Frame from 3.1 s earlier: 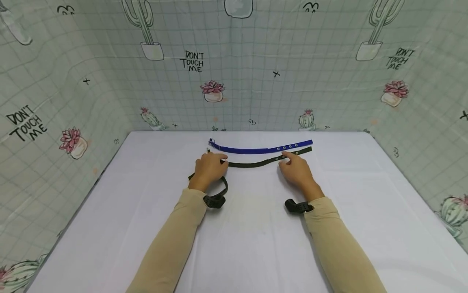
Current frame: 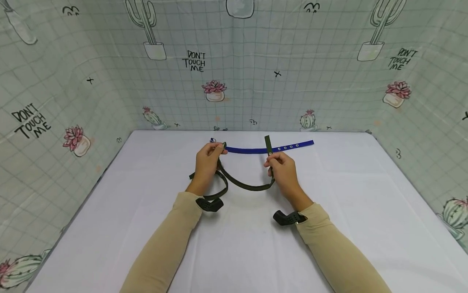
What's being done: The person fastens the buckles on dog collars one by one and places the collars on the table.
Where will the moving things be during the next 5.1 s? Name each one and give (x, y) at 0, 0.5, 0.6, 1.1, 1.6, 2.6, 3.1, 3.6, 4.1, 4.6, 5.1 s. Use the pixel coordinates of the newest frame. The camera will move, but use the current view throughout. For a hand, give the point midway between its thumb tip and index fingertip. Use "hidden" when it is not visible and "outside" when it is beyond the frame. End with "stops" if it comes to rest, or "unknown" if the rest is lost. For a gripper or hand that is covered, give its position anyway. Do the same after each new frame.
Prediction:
olive green dog collar: (253, 188) (253, 193) (253, 195) (252, 200) (251, 200) (252, 204) (252, 200) (254, 203) (254, 202) (254, 197) (255, 197)
left hand: (225, 144) (230, 145) (231, 146) (232, 148) (230, 144) (243, 149) (250, 156) (252, 157) (251, 157) (247, 152) (248, 153)
right hand: (270, 160) (272, 154) (272, 153) (270, 158) (268, 158) (259, 161) (259, 160) (257, 161) (254, 164) (257, 165) (260, 158)

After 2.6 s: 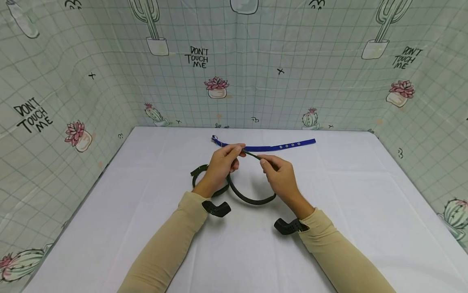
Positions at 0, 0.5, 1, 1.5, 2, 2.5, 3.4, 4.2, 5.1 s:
left hand: (245, 147) (252, 153) (254, 155) (253, 155) (249, 149) (251, 150) (260, 157) stops
right hand: (261, 159) (261, 158) (259, 159) (256, 162) (259, 162) (262, 156) (272, 149) (276, 159) (270, 160)

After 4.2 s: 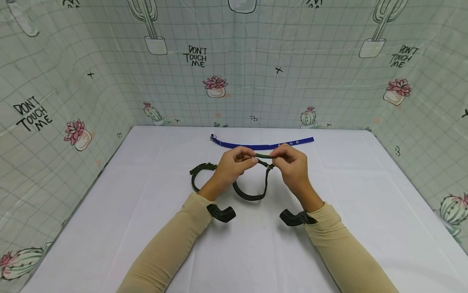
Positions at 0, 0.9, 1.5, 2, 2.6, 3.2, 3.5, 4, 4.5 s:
olive green dog collar: (251, 197) (250, 195) (253, 198) (258, 192) (261, 188) (261, 192) (262, 189) (262, 180) (261, 177)
left hand: (258, 157) (258, 156) (255, 152) (254, 148) (248, 144) (254, 153) stops
right hand: (274, 157) (268, 158) (262, 156) (261, 158) (265, 157) (263, 158) (261, 158) stops

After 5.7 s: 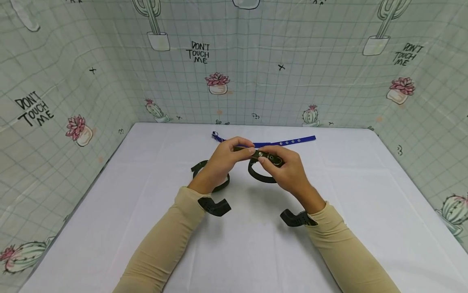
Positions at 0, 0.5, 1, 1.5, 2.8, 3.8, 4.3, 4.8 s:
olive green dog collar: (263, 178) (262, 179) (264, 184) (264, 186) (261, 186) (260, 188) (254, 188) (249, 193)
left hand: (256, 149) (256, 149) (259, 154) (261, 159) (262, 158) (267, 152) (263, 152) (259, 153)
right hand: (261, 156) (261, 156) (264, 159) (263, 159) (264, 160) (268, 148) (265, 149) (264, 155)

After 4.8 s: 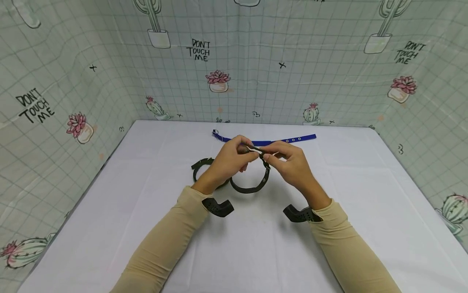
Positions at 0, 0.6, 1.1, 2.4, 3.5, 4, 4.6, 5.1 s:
right hand: (264, 153) (265, 154) (263, 155) (273, 154) (276, 159) (276, 159) (273, 157) (265, 154)

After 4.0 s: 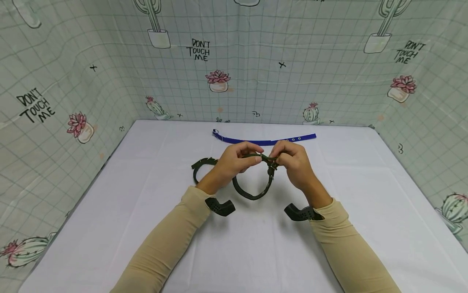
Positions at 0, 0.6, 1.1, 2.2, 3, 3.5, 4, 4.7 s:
olive green dog collar: (251, 197) (251, 195) (253, 194) (261, 177) (263, 184) (259, 188) (255, 186) (256, 185)
left hand: (263, 155) (262, 154) (262, 153) (257, 149) (262, 157) (252, 150) (248, 149) (252, 165)
right hand: (275, 158) (273, 156) (265, 153) (271, 150) (274, 151) (271, 150) (269, 155) (270, 158)

